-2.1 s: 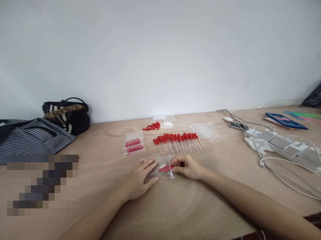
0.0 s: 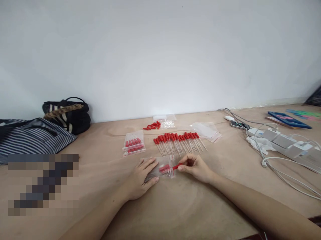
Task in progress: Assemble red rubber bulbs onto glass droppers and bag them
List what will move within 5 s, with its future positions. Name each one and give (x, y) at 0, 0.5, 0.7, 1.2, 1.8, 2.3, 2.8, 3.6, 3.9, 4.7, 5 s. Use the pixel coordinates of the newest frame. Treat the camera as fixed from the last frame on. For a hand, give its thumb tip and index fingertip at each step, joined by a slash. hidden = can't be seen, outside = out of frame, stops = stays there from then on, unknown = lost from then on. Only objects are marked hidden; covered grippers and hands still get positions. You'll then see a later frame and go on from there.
glass dropper with red bulb: (170, 170) (160, 174) hidden hidden hidden hidden hidden hidden hidden hidden hidden
glass dropper with red bulb: hidden hidden hidden hidden (181, 141) (183, 155) (180, 160) (173, 168) (167, 173) (158, 172) hidden
right hand: (178, 169)/(181, 166) (169, 173)/(170, 172) (168, 168)/(169, 166) (178, 147)/(178, 148) (177, 131)/(178, 132) (191, 143)/(192, 145) (187, 149)/(189, 150) (182, 165)/(185, 164) (172, 175)/(171, 173) (170, 173)/(166, 173) (169, 169)/(168, 168)

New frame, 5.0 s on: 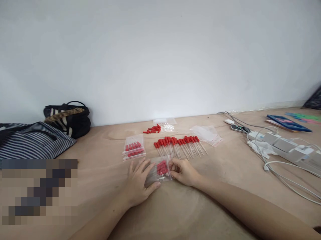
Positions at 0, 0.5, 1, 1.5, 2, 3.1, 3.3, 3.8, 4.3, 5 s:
glass dropper with red bulb: hidden hidden hidden (177, 146) (178, 146) (168, 179) (165, 178) (160, 176) hidden hidden
left hand: (158, 182)/(156, 164) (156, 182)/(155, 164) (156, 182)/(154, 164) (155, 182)/(154, 165) (155, 182)/(155, 165) (156, 181)/(155, 165) (156, 181)/(155, 165) (157, 181)/(155, 165) (156, 182)/(155, 164) (150, 177)/(161, 172)
right hand: (170, 174)/(169, 172) (171, 171)/(171, 171) (171, 174)/(169, 174) (173, 147)/(175, 142) (174, 145)/(174, 142) (173, 182)/(175, 177) (172, 178)/(168, 178) (169, 177)/(172, 180) (167, 177)/(170, 177) (171, 167)/(176, 170)

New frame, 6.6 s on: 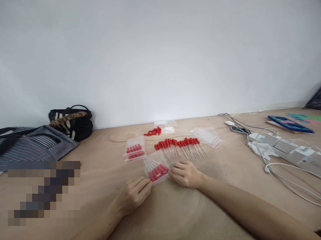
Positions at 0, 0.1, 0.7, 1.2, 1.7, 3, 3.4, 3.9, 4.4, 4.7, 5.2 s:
clear zip bag: (156, 168) (156, 168) (156, 168) (156, 167) (157, 167) (152, 169) (153, 170) (130, 171) (123, 149) (118, 152) (119, 152)
clear zip bag: hidden hidden hidden hidden hidden hidden hidden hidden (204, 135) (203, 135) (171, 160)
left hand: (151, 185)/(155, 186) (150, 186)/(154, 186) (151, 184)/(154, 184) (153, 183)/(158, 183) (151, 181)/(156, 181) (148, 184)/(152, 184) (147, 182)/(151, 183) (116, 179)/(123, 168) (116, 153)/(120, 151) (115, 158)/(118, 151) (142, 173)/(145, 165)
right hand: (171, 175)/(171, 175) (171, 173)/(171, 174) (169, 175)/(170, 176) (165, 179)/(169, 180) (163, 179)/(164, 179) (164, 177)/(163, 177) (167, 176)/(167, 177) (182, 169)/(180, 168) (207, 141)/(207, 138) (208, 142)/(207, 144) (177, 174)/(174, 177)

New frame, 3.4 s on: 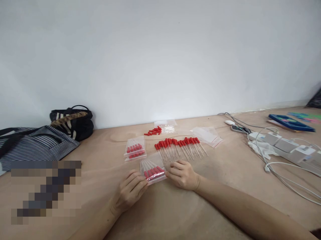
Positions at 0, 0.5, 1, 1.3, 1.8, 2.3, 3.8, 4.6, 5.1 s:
clear zip bag: (153, 169) (131, 170) (124, 148) (119, 151) stops
clear zip bag: hidden hidden (204, 134) (203, 134) (171, 160) (160, 179) (155, 177) stops
glass dropper with red bulb: hidden hidden hidden hidden hidden hidden hidden (192, 145) (184, 160)
left hand: (147, 181)/(151, 182) (116, 178)/(123, 168) (117, 152)/(120, 150) (115, 158)/(119, 150) (142, 173)/(145, 164) (154, 196)/(161, 181) (162, 189)/(161, 164) (165, 189)/(164, 164) (165, 188)/(166, 165)
right hand: (167, 175)/(167, 176) (182, 168)/(180, 167) (207, 141)/(208, 138) (209, 141)/(207, 143) (177, 173)/(174, 177) (178, 177)/(176, 174) (177, 196)/(166, 177) (189, 139)/(189, 135) (190, 150)/(191, 148)

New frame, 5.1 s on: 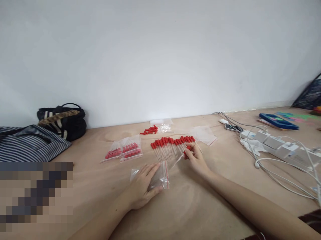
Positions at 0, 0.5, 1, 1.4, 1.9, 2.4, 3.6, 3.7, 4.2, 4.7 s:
clear zip bag: (151, 177) (152, 176) (152, 178) (153, 177) (154, 177) (155, 178) (155, 179) (156, 179) stops
glass dropper with red bulb: (180, 159) (164, 178) (154, 185) (157, 185) stops
glass dropper with red bulb: hidden hidden (194, 145) (195, 144) (192, 143) (182, 160) (156, 176) stops
glass dropper with red bulb: hidden hidden hidden hidden hidden (197, 145) (197, 145) (197, 145) (189, 151) (186, 153)
left hand: (161, 187)/(162, 164) (162, 188)/(161, 165) (163, 189)/(164, 166) (158, 197)/(165, 173) unknown
right hand: (186, 149)/(186, 147) (171, 177)/(171, 173) (164, 183)/(164, 183) (192, 141)/(192, 142) (189, 139)/(191, 141) (183, 155)/(184, 151) (197, 143)/(199, 140) (196, 144)/(199, 141) (187, 149)/(190, 139) (186, 150)/(191, 146)

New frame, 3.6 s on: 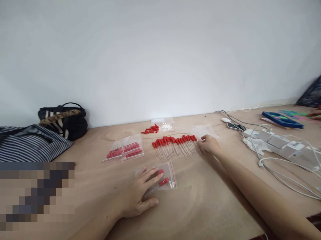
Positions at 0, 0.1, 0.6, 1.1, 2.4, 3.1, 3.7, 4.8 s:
glass dropper with red bulb: (198, 144) (199, 144) (192, 150) (189, 153) (160, 179) hidden hidden hidden
glass dropper with red bulb: hidden hidden hidden hidden (195, 144) (195, 144) hidden (182, 163)
left hand: (157, 202)/(163, 173) (159, 203)/(165, 175) (159, 198)/(165, 171) (157, 190)/(162, 169) (155, 188)/(159, 168) (157, 192)/(163, 171) stops
right hand: (199, 142)/(201, 139) (198, 143)/(200, 140) (189, 148)/(192, 138) (188, 149)/(193, 146) (167, 177)/(168, 179) (170, 182)/(170, 183) unknown

